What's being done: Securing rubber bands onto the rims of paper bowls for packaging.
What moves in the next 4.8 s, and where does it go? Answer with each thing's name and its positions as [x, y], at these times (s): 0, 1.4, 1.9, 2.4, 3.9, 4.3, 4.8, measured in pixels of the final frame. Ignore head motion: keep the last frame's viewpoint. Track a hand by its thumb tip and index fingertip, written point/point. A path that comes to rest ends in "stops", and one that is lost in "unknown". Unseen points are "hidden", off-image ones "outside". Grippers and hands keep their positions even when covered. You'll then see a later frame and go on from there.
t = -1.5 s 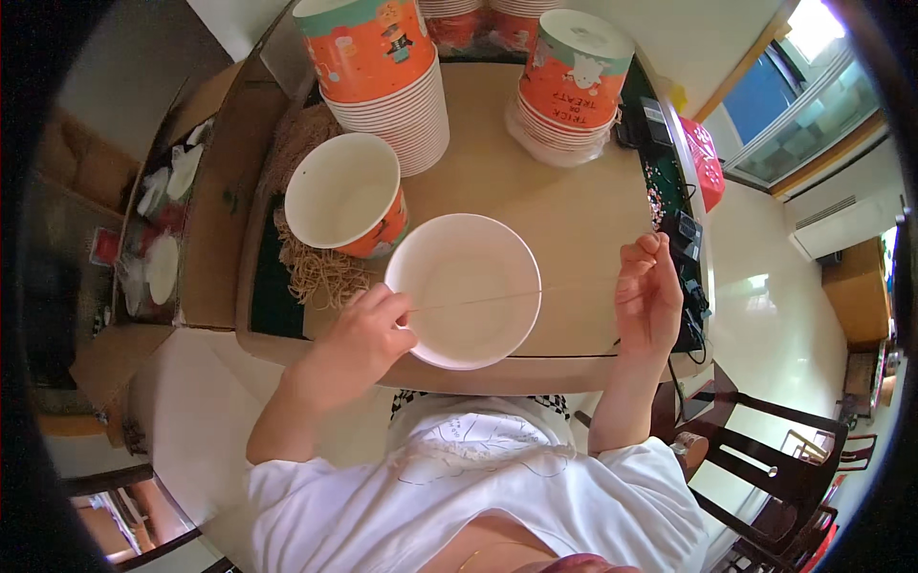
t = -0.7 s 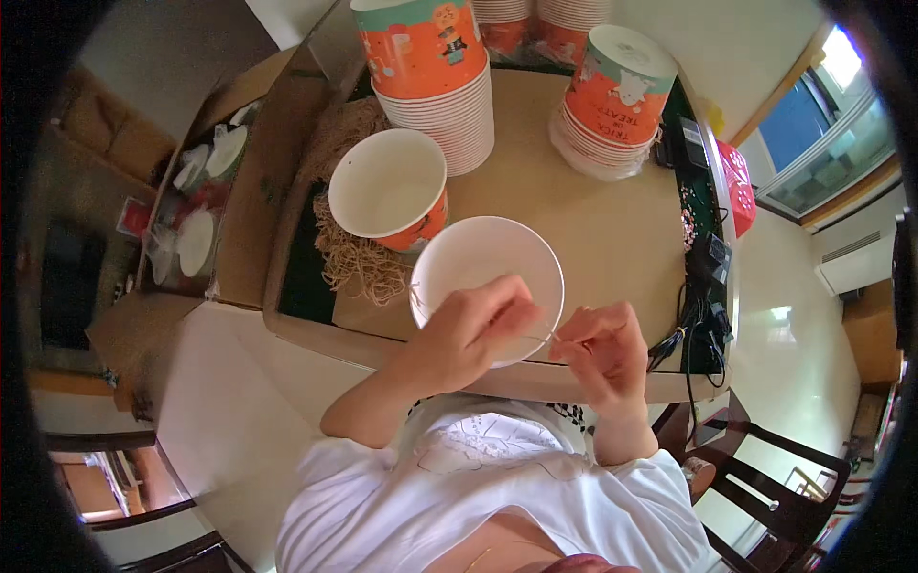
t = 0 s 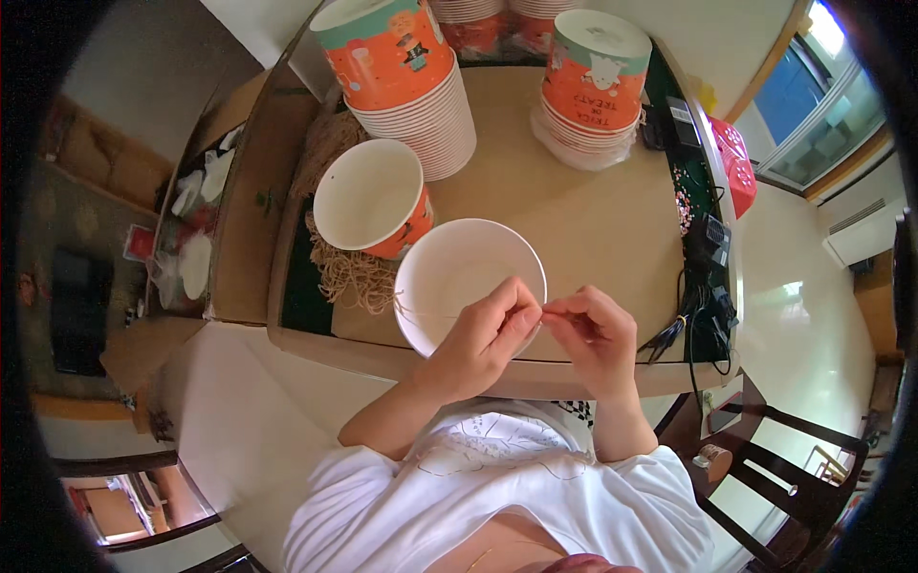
orange Halloween paper bucket: [468, 281] [484, 281] [504, 282] [497, 284] [462, 300] stops
piece of brown twine: [539, 314] [500, 333] [506, 332] [522, 325] [540, 306] [539, 313] [546, 344]
left hand: [536, 307]/[527, 321] [510, 337]/[520, 291] [526, 342]/[531, 307] [512, 319]/[523, 312] [532, 318]/[530, 308] [531, 320]/[529, 306] [524, 353]/[522, 351]
right hand: [545, 319]/[548, 313] [540, 306]/[544, 299] [538, 314]/[550, 308] [540, 321]/[547, 309] [567, 286]/[567, 277] [550, 327]/[558, 308] [659, 252]/[655, 249]

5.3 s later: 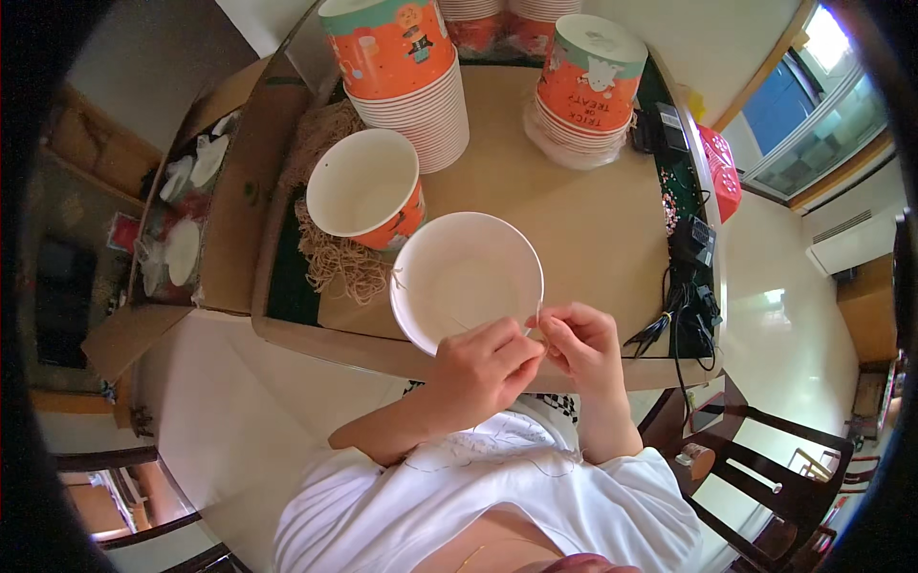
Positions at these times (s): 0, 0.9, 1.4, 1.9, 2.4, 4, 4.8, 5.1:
orange Halloween paper bucket: [466, 285] [466, 285] [466, 285] [466, 285] [466, 285] [470, 276] [485, 274] [484, 275]
piece of brown twine: [534, 332] [526, 355] [532, 335] [537, 326] [538, 325] [491, 331] [503, 330] [500, 331]
left hand: [533, 357]/[532, 353] [521, 388]/[522, 377] [530, 326]/[514, 333] [529, 329]/[523, 326] [530, 327]/[521, 328] [515, 333]/[515, 306] [523, 319]/[515, 286] [510, 310]/[514, 287]
right hand: [544, 320]/[530, 320] [557, 324]/[549, 289] [525, 350]/[535, 302] [542, 335]/[546, 329] [541, 333]/[544, 326] [537, 312]/[540, 306] [531, 303]/[543, 299] [531, 305]/[541, 301]

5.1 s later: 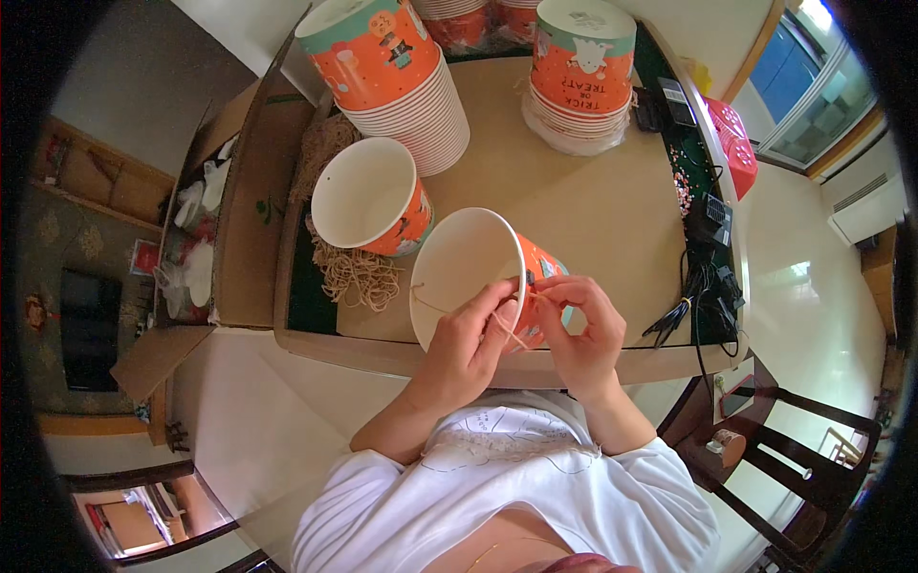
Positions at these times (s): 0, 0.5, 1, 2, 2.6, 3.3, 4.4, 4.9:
orange Halloween paper bucket: [482, 275] [470, 278] [463, 284] [450, 269] stops
piece of brown twine: [508, 329] [513, 314] [514, 317] [515, 281] [516, 282] [543, 292] [526, 304] [517, 290]
left hand: [516, 308]/[519, 284] [514, 310]/[519, 289] [516, 292]/[512, 287] [504, 285]/[503, 273] [505, 288]/[504, 274] [495, 307]/[507, 283] [513, 322]/[522, 316] [508, 310]/[508, 306]
right hand: [539, 301]/[548, 296] [540, 304]/[546, 296] [544, 309]/[554, 292] [535, 296]/[537, 284] [536, 293]/[536, 285] [551, 267]/[551, 266] [536, 280]/[534, 276] [526, 294]/[523, 286]

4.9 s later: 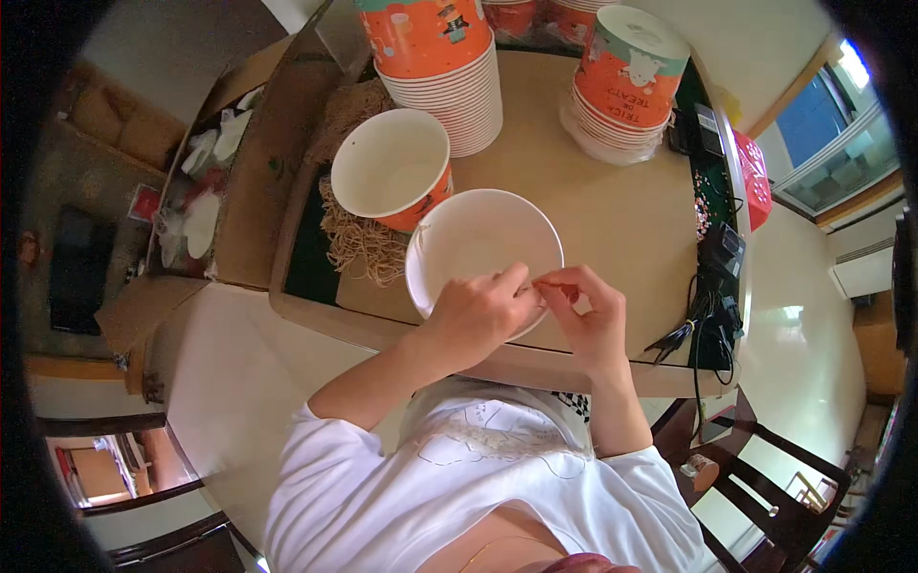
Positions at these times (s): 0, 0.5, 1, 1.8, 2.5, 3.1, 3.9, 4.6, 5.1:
piece of brown twine: [535, 286] [539, 291] [536, 303] stops
right hand: [544, 292]/[542, 284] [542, 300]/[545, 290] [550, 298]/[551, 287] [548, 300]/[548, 289] [549, 303]/[552, 289] [552, 305]/[557, 302] [538, 311]/[546, 307] stops

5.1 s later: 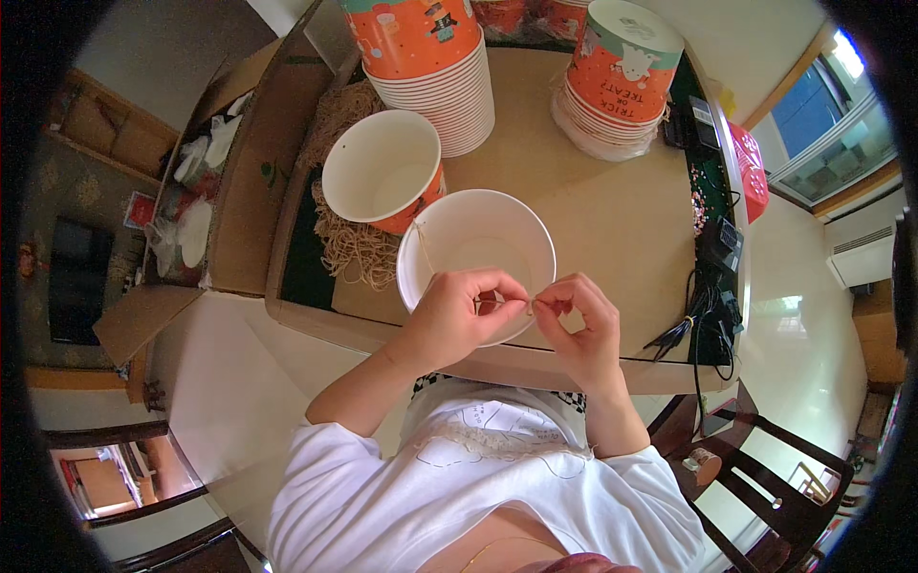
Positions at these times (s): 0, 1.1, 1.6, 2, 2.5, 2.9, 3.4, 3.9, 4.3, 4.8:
orange Halloween paper bucket: [475, 259] [475, 259] [475, 259] [478, 250] [482, 265] [489, 273] [491, 263] [491, 263] [490, 265] [490, 273]
left hand: [517, 306]/[522, 301] [524, 297]/[529, 288] [519, 292]/[522, 286] [517, 294]/[517, 289] [519, 296]/[517, 290] [521, 297]/[521, 292] [523, 299]/[519, 292] [521, 291]/[521, 295] [520, 284]/[518, 279] [523, 286]/[515, 283]

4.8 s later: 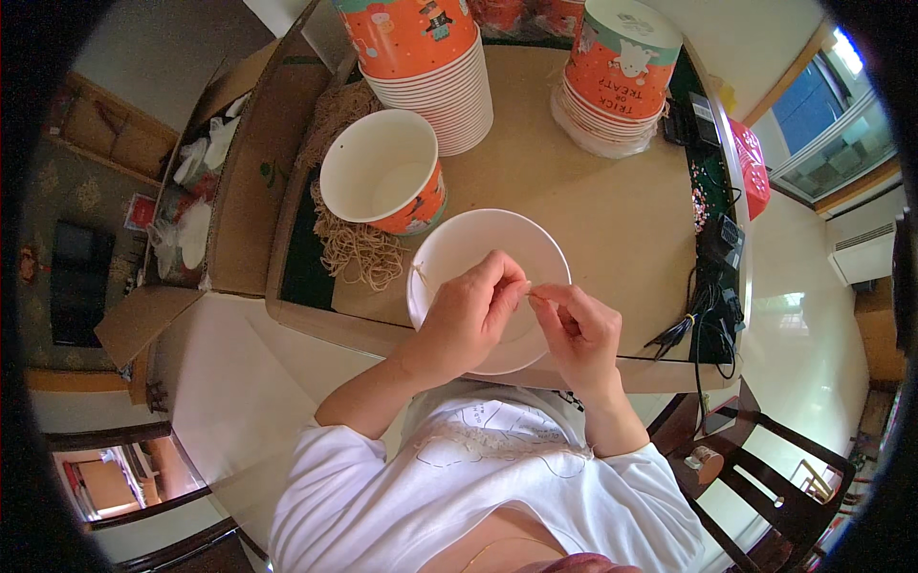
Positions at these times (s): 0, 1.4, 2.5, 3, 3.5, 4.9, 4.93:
orange Halloween paper bucket: [488, 272] [493, 312] [491, 341] [495, 345] [495, 370] [637, 37] [635, 43]
piece of brown twine: [528, 289] [516, 264] [501, 280] [500, 294] [541, 302] hidden hidden
left hand: [522, 285]/[513, 282] [469, 256]/[467, 259] [446, 259]/[448, 273] [451, 292]/[460, 287] [460, 307]/[471, 303] [599, 48]/[604, 13] [598, 66]/[604, 30]
right hand: [536, 301]/[540, 298] [566, 277]/[570, 270] [521, 257]/[519, 263] [572, 311]/[566, 291] [566, 318]/[570, 323] [683, 93]/[681, 56] [678, 102]/[675, 72]

